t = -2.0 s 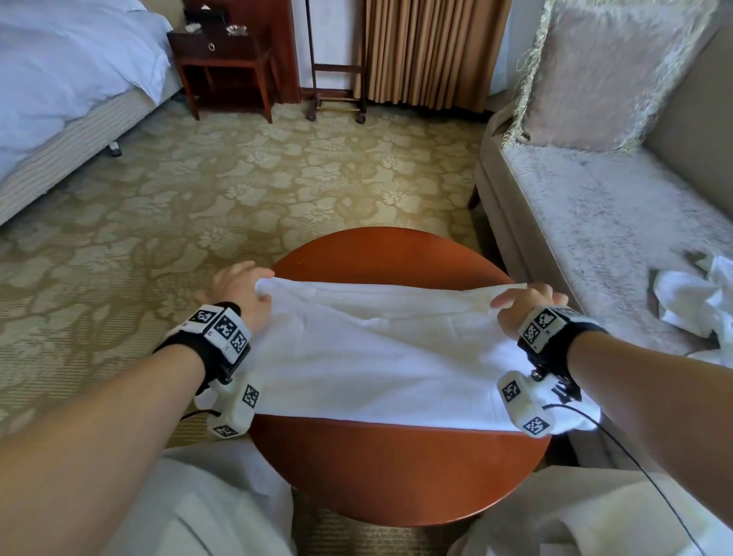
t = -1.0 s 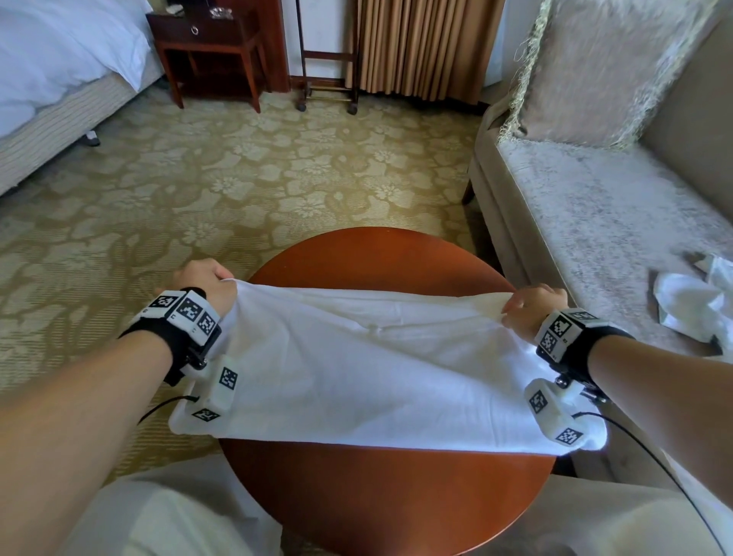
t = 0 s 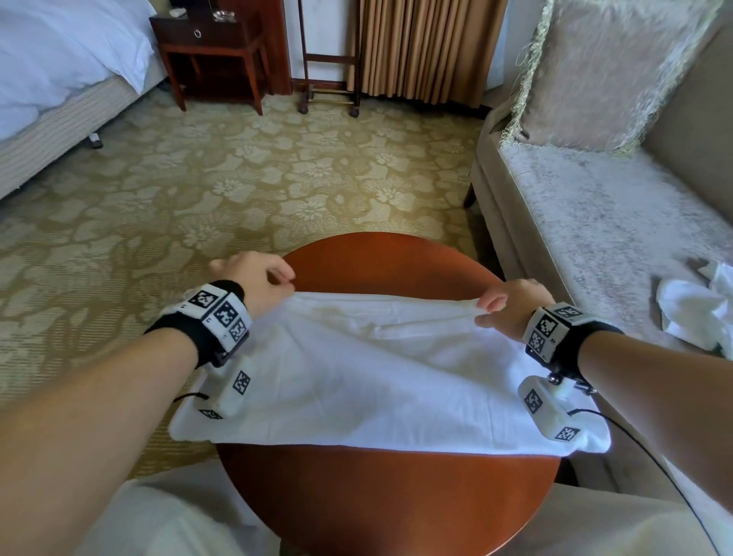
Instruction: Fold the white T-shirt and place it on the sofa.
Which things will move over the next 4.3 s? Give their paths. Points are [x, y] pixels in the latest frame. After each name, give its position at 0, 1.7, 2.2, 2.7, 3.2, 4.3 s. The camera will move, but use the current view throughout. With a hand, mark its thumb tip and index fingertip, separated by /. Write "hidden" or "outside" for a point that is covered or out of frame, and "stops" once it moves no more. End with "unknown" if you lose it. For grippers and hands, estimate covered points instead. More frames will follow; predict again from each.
white T-shirt: [387, 374] [371, 381] [353, 389] [350, 380] [371, 414] [411, 488]
left hand: [292, 276]/[293, 275] [250, 337]/[210, 341] [225, 369]/[180, 371] [234, 424]/[200, 440] [261, 514]/[230, 513] outside
right hand: [476, 320]/[478, 312] [516, 327]/[537, 314] [401, 391]/[461, 348] [411, 341]/[454, 285] [389, 491]/[413, 367] outside

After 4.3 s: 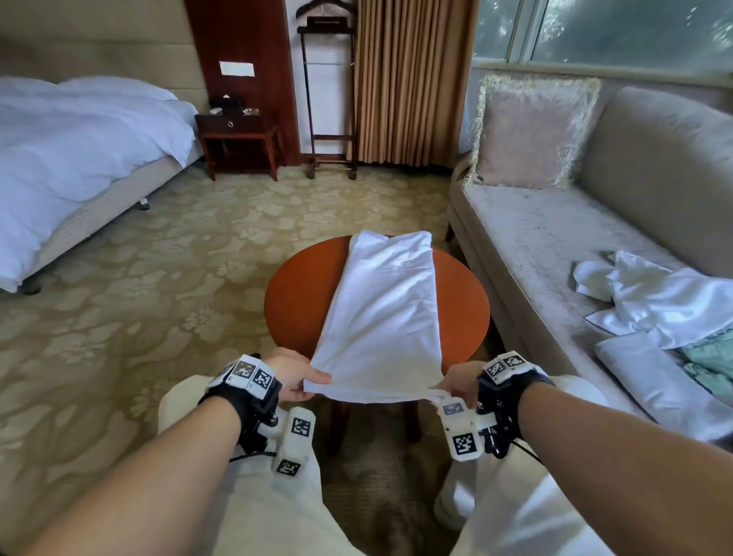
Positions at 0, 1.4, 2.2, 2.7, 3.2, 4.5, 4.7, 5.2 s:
white T-shirt: [384, 319] [393, 322] [392, 320] [393, 317] [392, 303] [399, 317] [399, 306] [402, 306]
left hand: [329, 386]/[320, 373] [343, 269]/[338, 267] [356, 261]/[350, 269] [354, 259]/[346, 267] [363, 273]/[347, 266] [354, 352]/[339, 352] [355, 316]/[339, 314] [355, 290]/[357, 285]
right hand: [432, 395]/[432, 399] [453, 299]/[451, 291] [432, 268]/[437, 276] [431, 258]/[439, 273] [412, 283]/[429, 278] [452, 353]/[461, 354] [450, 330]/[452, 332] [459, 300]/[452, 296]

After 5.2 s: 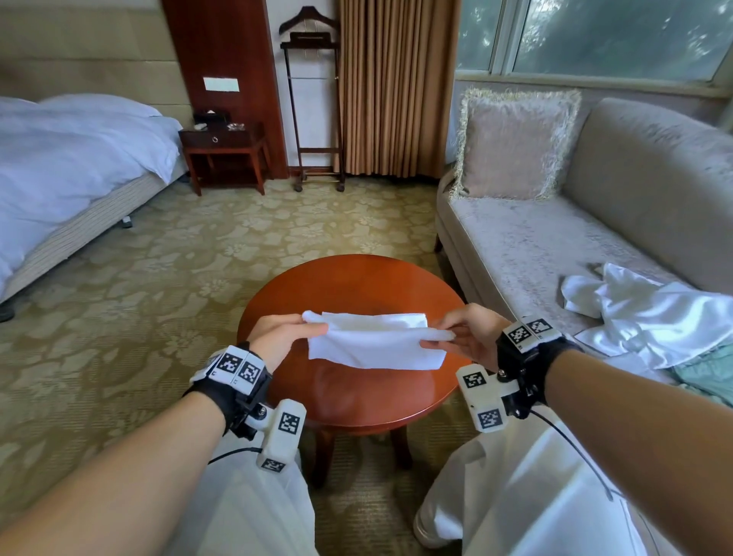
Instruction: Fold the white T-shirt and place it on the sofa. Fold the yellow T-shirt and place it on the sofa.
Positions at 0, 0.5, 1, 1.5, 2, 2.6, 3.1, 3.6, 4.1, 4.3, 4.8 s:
white T-shirt: [376, 343] [373, 336] [372, 336] [371, 336] [369, 338] [374, 343] [408, 362] [545, 332] [677, 372] [676, 386] [662, 406]
left hand: [326, 327]/[327, 322] [326, 327]/[310, 318] [328, 316]/[314, 308] [331, 312]/[316, 311] [360, 329]/[346, 310] [361, 337]/[317, 319] [384, 349]/[350, 336] [521, 299]/[489, 296] [647, 317]/[630, 309] [649, 337]/[643, 329] [639, 363]/[615, 341]
right hand: [437, 336]/[430, 330] [427, 316]/[436, 319] [421, 309]/[425, 321] [418, 312]/[432, 322] [373, 337]/[388, 317] [407, 339]/[427, 325] [455, 357]/[454, 358] [595, 324]/[597, 332] outside [726, 406]/outside [698, 423]/[727, 450]

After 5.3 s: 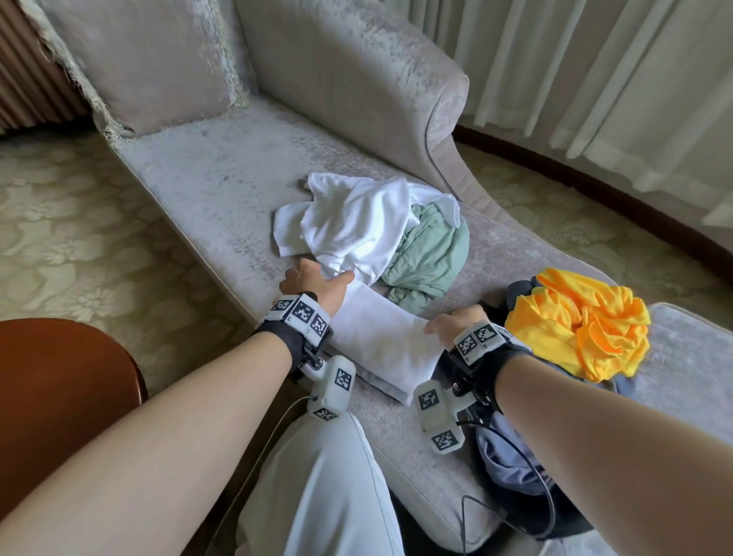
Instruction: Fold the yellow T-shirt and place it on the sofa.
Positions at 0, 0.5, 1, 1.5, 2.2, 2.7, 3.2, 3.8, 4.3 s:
white T-shirt: [384, 335] [364, 333] stops
yellow T-shirt: [581, 323] [575, 309] [571, 317] [448, 242] outside outside hidden hidden hidden
left hand: [352, 272]/[320, 272] [503, 294]/[502, 288] [527, 334]/[509, 297] [413, 246]/[399, 178] unknown
right hand: [416, 324]/[447, 320] [553, 345]/[554, 328] [534, 322]/[538, 330] [496, 127]/[535, 106] outside outside outside unknown

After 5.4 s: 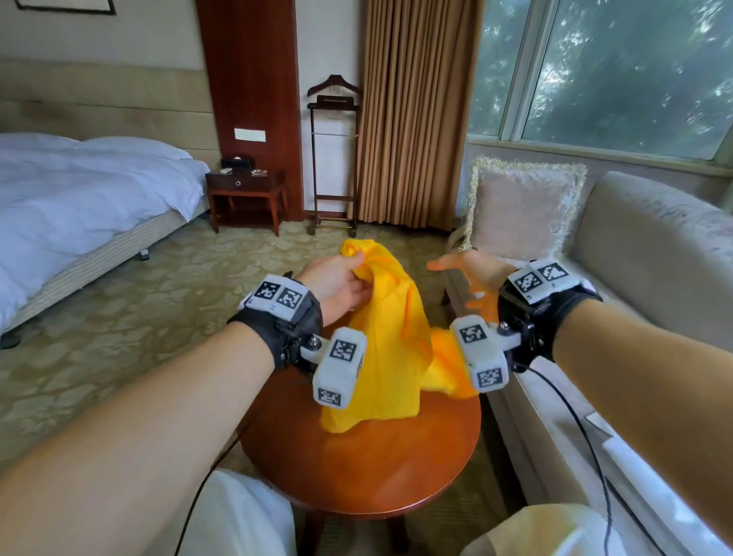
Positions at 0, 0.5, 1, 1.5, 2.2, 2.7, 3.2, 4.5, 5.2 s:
yellow T-shirt: [387, 350] [366, 341] [407, 326] [388, 323] [367, 340] [381, 387] outside [385, 445] [366, 416]
left hand: [365, 256]/[376, 261] [398, 270]/[394, 269] [382, 261]/[372, 273] [372, 211]/[378, 202] [342, 138]/[326, 173] [268, 62]/[203, 136] [276, 12]/[251, 118] [286, 282]/[245, 288] [291, 311]/[286, 310]
right hand: [430, 265]/[444, 271] [388, 256]/[396, 269] [452, 196]/[446, 208] [436, 258]/[445, 256] [434, 261]/[439, 276] [521, 118]/[509, 142] [638, 100]/[648, 142] [485, 263]/[527, 277] [453, 315]/[457, 319]

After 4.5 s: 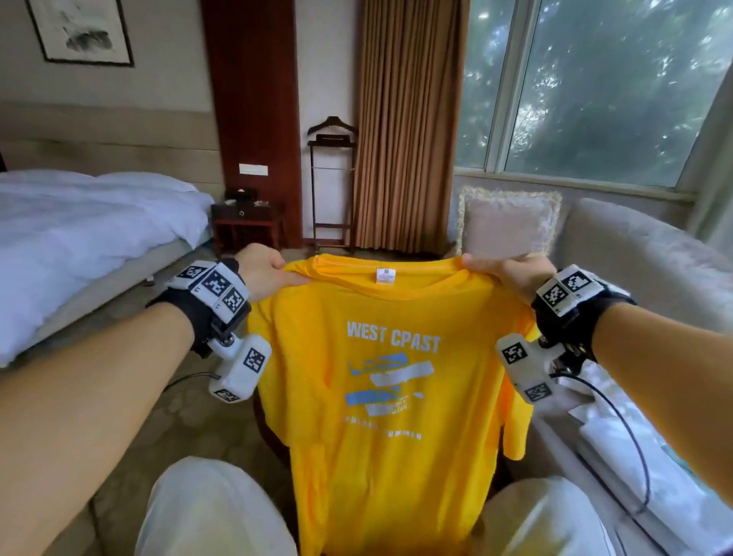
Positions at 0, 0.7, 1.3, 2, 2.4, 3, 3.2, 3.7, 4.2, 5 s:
yellow T-shirt: [389, 390] [370, 403] [367, 412] [369, 411] [385, 419] [376, 413] [367, 410] [360, 416] [356, 413] [348, 410]
left hand: [309, 278]/[280, 281] [303, 316]/[298, 316] [311, 337]/[305, 332] [379, 352]/[367, 350] [425, 383]/[416, 369] [407, 369]/[397, 359] [346, 364]/[328, 356] [251, 391]/[244, 395] [251, 379]/[253, 407] [241, 362]/[235, 358]
right hand: [459, 257]/[494, 271] [443, 316]/[447, 321] [427, 340]/[424, 342] [457, 374]/[471, 380] [470, 394]/[476, 396] [455, 365]/[468, 377] [388, 353]/[400, 358] [302, 398]/[322, 366] [282, 406]/[301, 363] [282, 404]/[303, 361]

